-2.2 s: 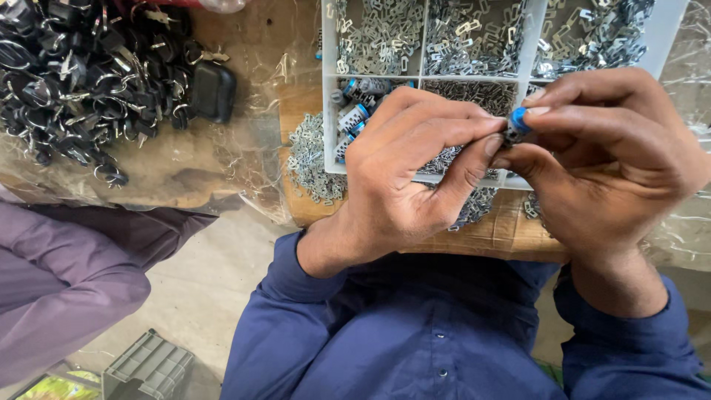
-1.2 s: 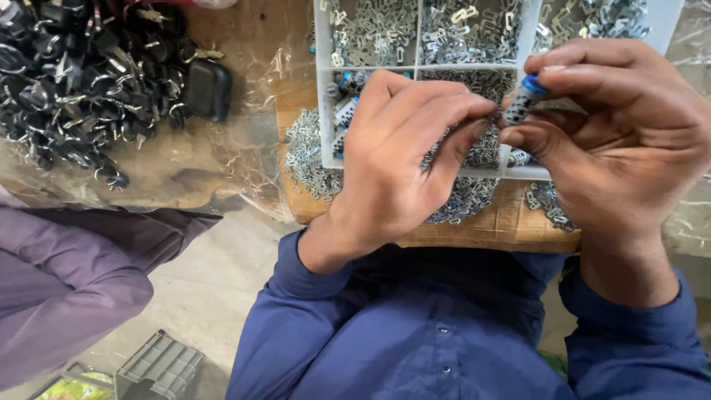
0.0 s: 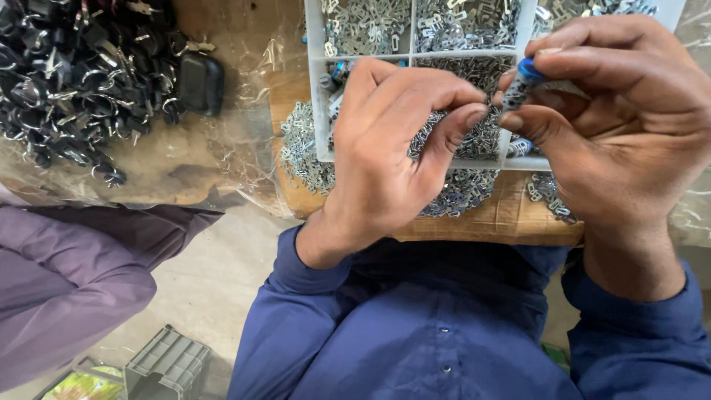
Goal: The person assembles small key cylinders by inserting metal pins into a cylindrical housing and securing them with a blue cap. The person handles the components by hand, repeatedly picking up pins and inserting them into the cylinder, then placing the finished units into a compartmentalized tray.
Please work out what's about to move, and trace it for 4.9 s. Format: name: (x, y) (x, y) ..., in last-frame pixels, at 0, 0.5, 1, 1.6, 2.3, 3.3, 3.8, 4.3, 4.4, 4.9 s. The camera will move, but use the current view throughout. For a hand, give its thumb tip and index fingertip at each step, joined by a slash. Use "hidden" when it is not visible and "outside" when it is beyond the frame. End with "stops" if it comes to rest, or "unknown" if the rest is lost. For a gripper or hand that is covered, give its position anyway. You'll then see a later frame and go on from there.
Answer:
grey lock cylinder with blue cap: (520, 86) (505, 100) (538, 68) (511, 106) (513, 104) (511, 138) (587, 328) (575, 299) (590, 289) (666, 234)
black-headed keys on a ring: hidden hidden hidden hidden hidden hidden hidden hidden (485, 313) (614, 249)
left hand: (484, 104)/(478, 92) (477, 115)/(473, 102) (481, 109)/(472, 98) (496, 112)/(484, 102) (477, 120)/(466, 104) (456, 172)/(450, 158) (658, 240)/(700, 234) unknown
right hand: (515, 100)/(546, 59) (505, 111)/(525, 86) (516, 96)/(568, 49) (497, 125)/(537, 100) (506, 124)/(539, 103) (517, 161)/(561, 136) (573, 334)/(607, 325) (562, 308)/(594, 298) (576, 297)/(609, 288) (658, 257)/outside

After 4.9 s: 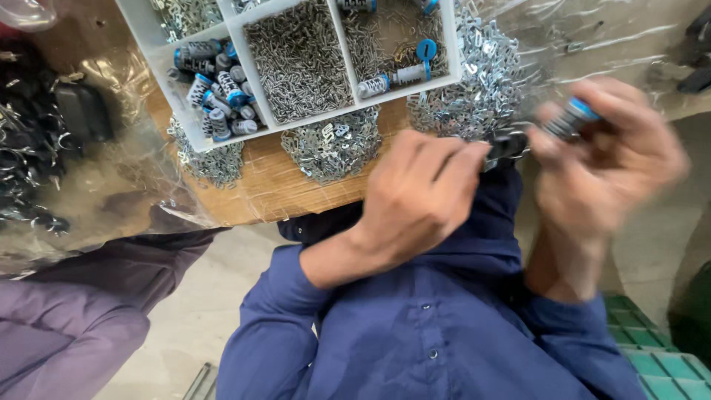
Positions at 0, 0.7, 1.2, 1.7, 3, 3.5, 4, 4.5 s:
grey lock cylinder with blue cap: (570, 120) (563, 59) (404, 218) (362, 240) (400, 254) (466, 227) (434, 220) (388, 237)
black-headed keys on a ring: (505, 147) (482, 138) stops
left hand: (470, 161)/(481, 139) (356, 210)/(363, 190) (265, 208)/(243, 187) (270, 204)/(232, 174) (384, 253)/(383, 232) (409, 180)/(404, 147) (367, 212)/(366, 208) (368, 238)/(366, 231)
right hand: (570, 146)/(619, 116) (520, 90)/(572, 54) (405, 237)/(413, 199) (359, 251)/(359, 226) (401, 257)/(397, 227) (454, 243)/(469, 213) (430, 237)/(439, 199) (389, 250)/(390, 220)

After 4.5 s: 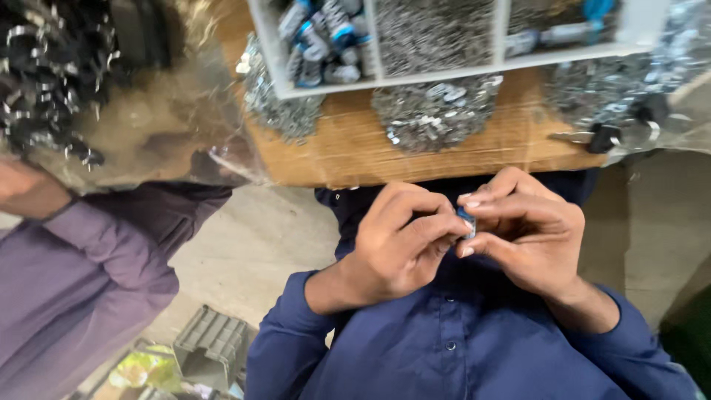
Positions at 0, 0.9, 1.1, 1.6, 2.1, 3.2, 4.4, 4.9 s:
grey lock cylinder with blue cap: (467, 224) (443, 226) (444, 229) (468, 214) (456, 218) (475, 210) (510, 239) (581, 217)
left hand: (456, 225)/(469, 219) (423, 229)/(424, 216) (421, 225)/(416, 200) (401, 194)/(403, 186) (439, 240)/(453, 226) (451, 236)/(470, 223) (505, 251)/(505, 236) (540, 168)/(551, 134)
right hand: (465, 238)/(475, 206) (440, 247)/(448, 212) (444, 253)/(449, 217) (462, 231)/(473, 193) (455, 244)/(462, 208) (468, 232)/(481, 200) (504, 257)/(516, 223) (565, 233)/(590, 198)

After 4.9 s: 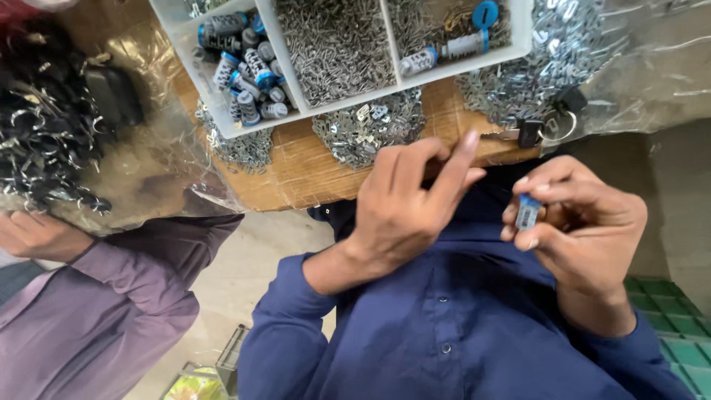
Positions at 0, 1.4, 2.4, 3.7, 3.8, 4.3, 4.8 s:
grey lock cylinder with blue cap: (527, 212) (540, 189) hidden hidden hidden hidden hidden
black-headed keys on a ring: (545, 124) (358, 175) hidden hidden hidden hidden hidden
left hand: (473, 172)/(472, 139) (422, 205)/(395, 169) (329, 24)/(316, 18) outside outside outside/(282, 0) (323, 3)/(288, 2)
right hand: (514, 229)/(532, 193) (555, 194)/(553, 172) outside (378, 6)/outside (377, 9)/outside (375, 24)/outside (374, 13)/outside

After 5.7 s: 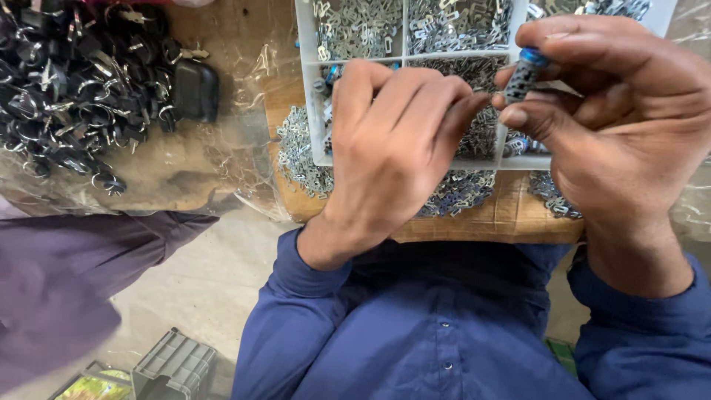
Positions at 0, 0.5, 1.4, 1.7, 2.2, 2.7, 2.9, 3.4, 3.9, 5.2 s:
grey lock cylinder with blue cap: (523, 76) (511, 98) (513, 95) (499, 101) (516, 82) (508, 104) (501, 106) (521, 83) (511, 103) (561, 324)
left hand: (472, 97)/(464, 82) (486, 115)/(487, 92) (475, 110)/(473, 95) (474, 115)/(472, 105) (481, 106)/(475, 96) (492, 115)/(482, 106) (485, 117)/(476, 108) (478, 106)/(469, 99) (480, 118)/(472, 107) (710, 153)/outside
right hand: (508, 104)/(552, 50) (510, 111)/(548, 81) (505, 110)/(542, 75) (506, 111)/(526, 94) (504, 108)/(547, 66) (496, 121)/(529, 93) (493, 123)/(517, 106) (514, 114)/(552, 74) (502, 123)/(546, 98) (545, 338)/(578, 324)

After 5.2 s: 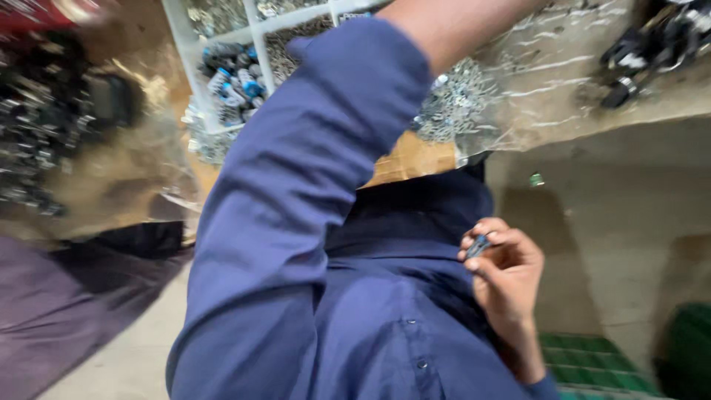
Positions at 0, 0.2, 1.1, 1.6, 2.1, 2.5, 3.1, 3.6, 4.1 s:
grey lock cylinder with blue cap: (477, 247) (469, 226) (482, 86) (497, 122) (384, 216) (383, 207) (394, 232) (432, 203) (396, 204)
right hand: (468, 264)/(489, 241) (462, 243)/(482, 221) (461, 104)/(493, 77) (472, 139)/(514, 104) (384, 231)/(386, 203) (381, 221)/(386, 193) (395, 244)/(394, 214) (428, 219)/(437, 189) (395, 215)/(401, 188)

